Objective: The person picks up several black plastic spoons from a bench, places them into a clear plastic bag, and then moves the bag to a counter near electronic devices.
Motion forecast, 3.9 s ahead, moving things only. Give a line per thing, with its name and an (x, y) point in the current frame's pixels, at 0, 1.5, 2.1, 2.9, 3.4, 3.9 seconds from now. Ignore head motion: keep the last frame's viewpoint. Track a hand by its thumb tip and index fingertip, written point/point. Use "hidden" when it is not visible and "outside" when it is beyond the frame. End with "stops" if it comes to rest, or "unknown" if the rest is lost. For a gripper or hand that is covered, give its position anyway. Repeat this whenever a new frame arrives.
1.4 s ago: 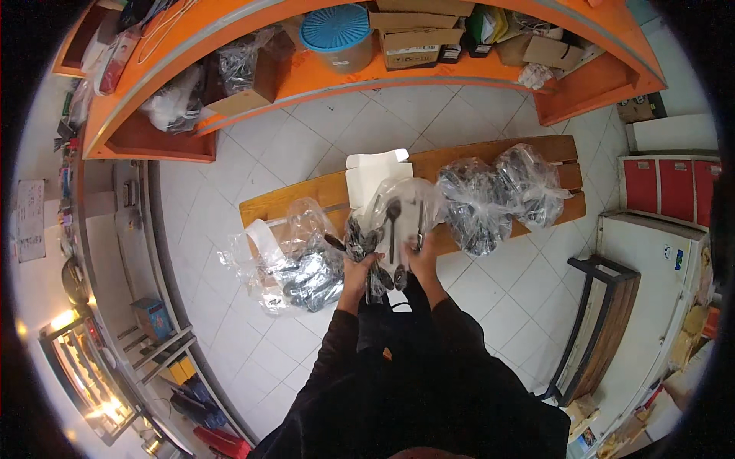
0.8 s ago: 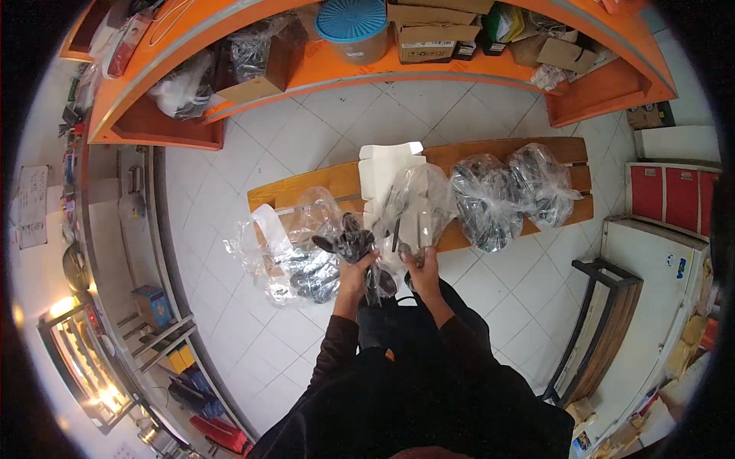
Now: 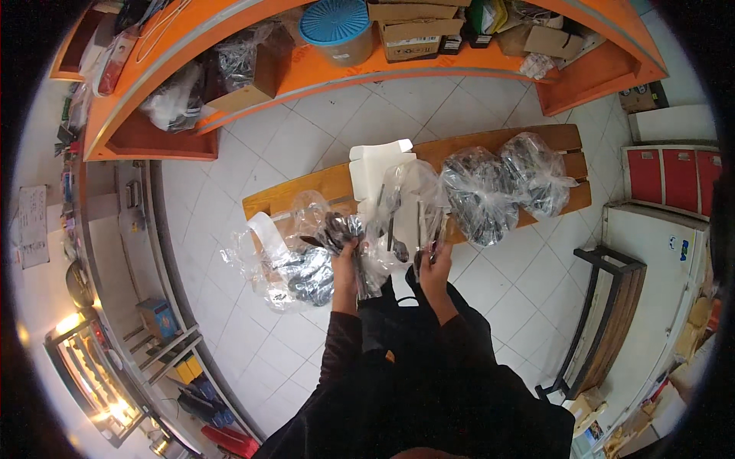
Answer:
clear plastic bag of black spoons: (405, 212) (402, 206) (410, 197) (403, 199) (400, 198) (399, 212)
bunch of black plastic spoons: (345, 243) (348, 241) (368, 241) (360, 239) (379, 224) hidden
left hand: (353, 240)/(356, 235) (356, 247)/(356, 238) (384, 243)/(385, 234) (379, 239)/(370, 232) (376, 237)/(382, 233) (270, 244)/(267, 240)
right hand: (422, 251)/(435, 241) (409, 226)/(416, 213) (397, 248)/(403, 229) (390, 219)/(412, 208) (397, 234)/(399, 228) (400, 209)/(432, 206)

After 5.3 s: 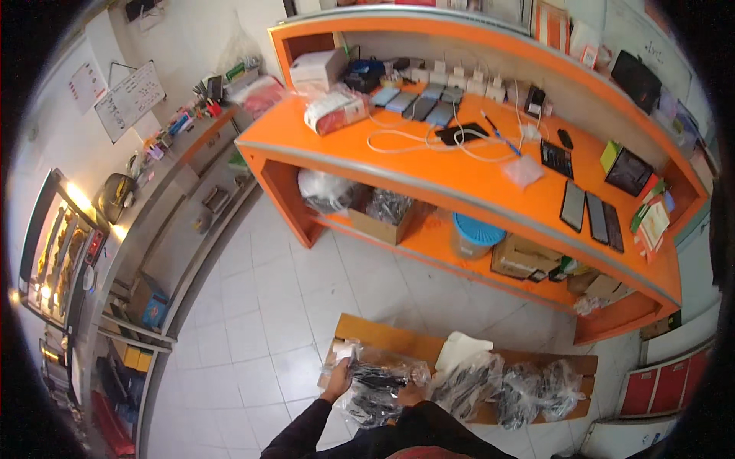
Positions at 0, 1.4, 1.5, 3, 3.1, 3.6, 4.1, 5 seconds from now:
large clear spoon bag with white label: (377, 388) (293, 355) (293, 355) hidden hidden hidden hidden hidden
bunch of wrapped black spoons: (379, 378) (238, 275) (236, 264) (273, 117) stops
left hand: (354, 370)/(357, 364) (234, 300)/(240, 301) (231, 289)/(237, 290) (278, 113)/(277, 116) stops
right hand: (398, 395)/(403, 389) (224, 274)/(244, 257) (221, 262)/(238, 246) (387, 118)/(389, 117) stops

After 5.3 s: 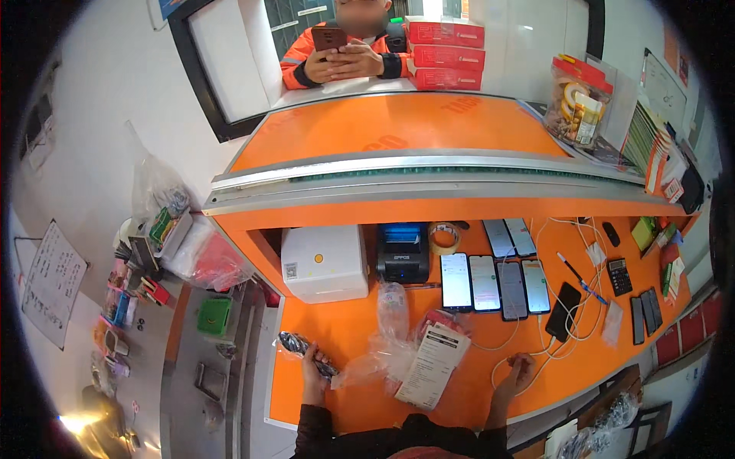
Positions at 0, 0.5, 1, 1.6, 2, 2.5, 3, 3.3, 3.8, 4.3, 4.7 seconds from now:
bunch of wrapped black spoons: (308, 353) (312, 347) (309, 351) (282, 386) (367, 395) (486, 357) (495, 362) (497, 369) (509, 362) (506, 363) (535, 404)
left hand: (314, 343)/(315, 350) (318, 334)/(319, 343) (319, 342)/(319, 351) (288, 372)/(287, 380) (393, 391)/(373, 375) (498, 370)/(493, 357) (493, 374)/(486, 363) (483, 369)/(479, 354) (509, 378)/(498, 356) (516, 364)/(513, 371) (541, 409)/(536, 410)
right hand: (520, 359)/(520, 357) (532, 368)/(528, 367) (543, 361)/(539, 361) (581, 343)/(578, 341) (572, 344)/(566, 344) (499, 369)/(502, 341) (515, 350)/(528, 332) (512, 345)/(525, 326) (520, 366)/(519, 339) (560, 407)/(575, 398) outside

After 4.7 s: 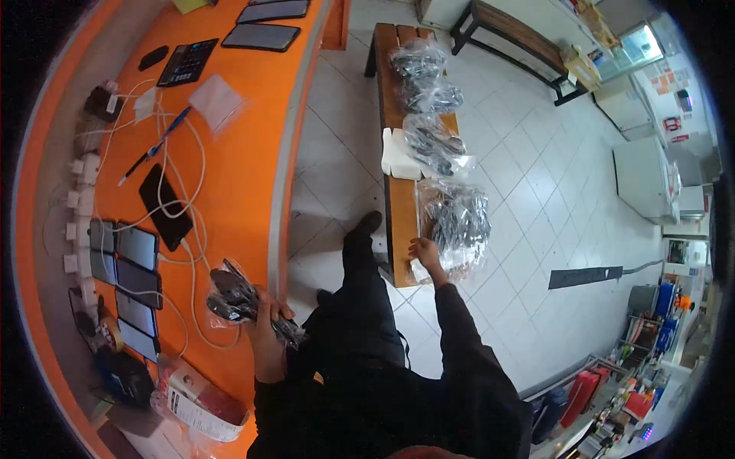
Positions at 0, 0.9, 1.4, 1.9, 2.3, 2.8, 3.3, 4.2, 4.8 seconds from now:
clear plastic bag of black spoons: (435, 146) (435, 146) (435, 146) (435, 146) (435, 146) (435, 146) (435, 146) (435, 146) (419, 146)
bunch of wrapped black spoons: (250, 304) (255, 267) (259, 268) (265, 261) (267, 263) (299, 259) (384, 213) (438, 184) hidden
few black plastic spoons: hidden hidden (429, 250) (430, 246) (431, 251) (434, 254) (447, 243) (454, 195) hidden
left hand: (263, 292)/(265, 295) (274, 257)/(266, 255) (279, 258)/(272, 257) (288, 255)/(281, 254) (291, 256)/(285, 255) (317, 260)/(311, 256) (396, 216)/(394, 203) (431, 191)/(426, 189) (421, 111)/(421, 112)
right hand: (414, 242)/(410, 241) (424, 243)/(437, 244) (426, 263)/(440, 260) (430, 260)/(439, 258) (430, 265)/(429, 264) (428, 270)/(429, 268) (440, 260)/(441, 258) (442, 210)/(452, 195) (446, 161)/(439, 146)

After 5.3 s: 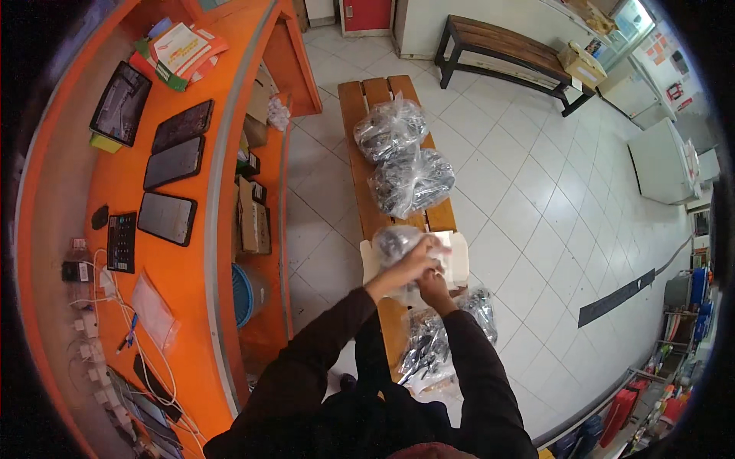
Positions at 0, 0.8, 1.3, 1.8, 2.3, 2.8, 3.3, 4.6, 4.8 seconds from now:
clear plastic bag of black spoons: (404, 252) (432, 247) stops
thick bunch of wrapped black spoons: hidden (422, 357) hidden hidden hidden hidden hidden outside outside
left hand: (432, 262)/(435, 244) (374, 328)/(370, 313) (310, 430)/(307, 425) (327, 424)/(326, 418) (326, 421)/(325, 415) (335, 424)/(332, 417) (337, 422)/(333, 414) outside/(395, 438) outside/(386, 451)
right hand: (419, 283)/(415, 274) (421, 345)/(427, 328) (370, 367)/(371, 357) (317, 358)/(316, 348) (327, 351)/(327, 343) unknown

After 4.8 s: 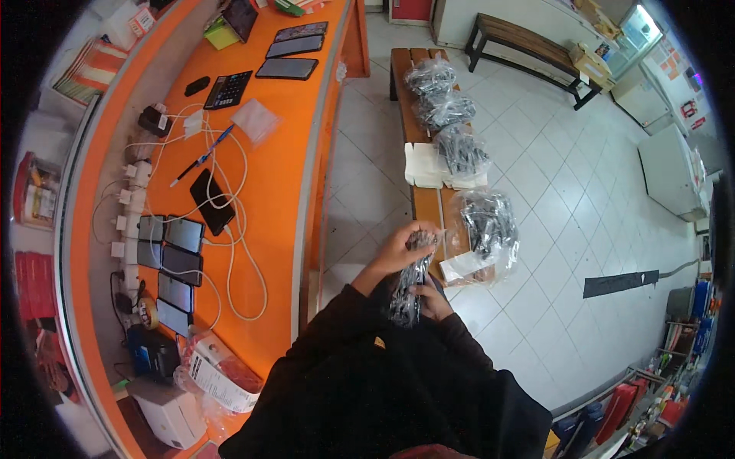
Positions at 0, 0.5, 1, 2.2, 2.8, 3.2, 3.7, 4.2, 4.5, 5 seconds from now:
large clear spoon bag with white label: (482, 233) (482, 233) (482, 233) (469, 253) (539, 218) (476, 209) (464, 196) (448, 221) (449, 223) (446, 213)
thick bunch of wrapped black spoons: (411, 278) (372, 261) (410, 309) (497, 229) (541, 223) (477, 232) (473, 236) (496, 258) (510, 259) (504, 241)
left hand: (434, 251)/(437, 233) (391, 259)/(393, 249) (419, 300)/(425, 294) (509, 237)/(507, 232) (549, 215)/(539, 211) (484, 219)/(474, 221) (469, 230)/(461, 233) (491, 254)/(471, 258) (501, 254)/(487, 255) (495, 239)/(488, 238)
right hand: (412, 288)/(407, 269) (372, 282)/(388, 250) (437, 318)/(450, 305) (511, 245)/(512, 243) (574, 238)/(575, 235) (538, 200)/(536, 189) (517, 160)/(506, 146) (484, 209)/(478, 216) (474, 223)/(469, 230) (472, 185)/(473, 186)

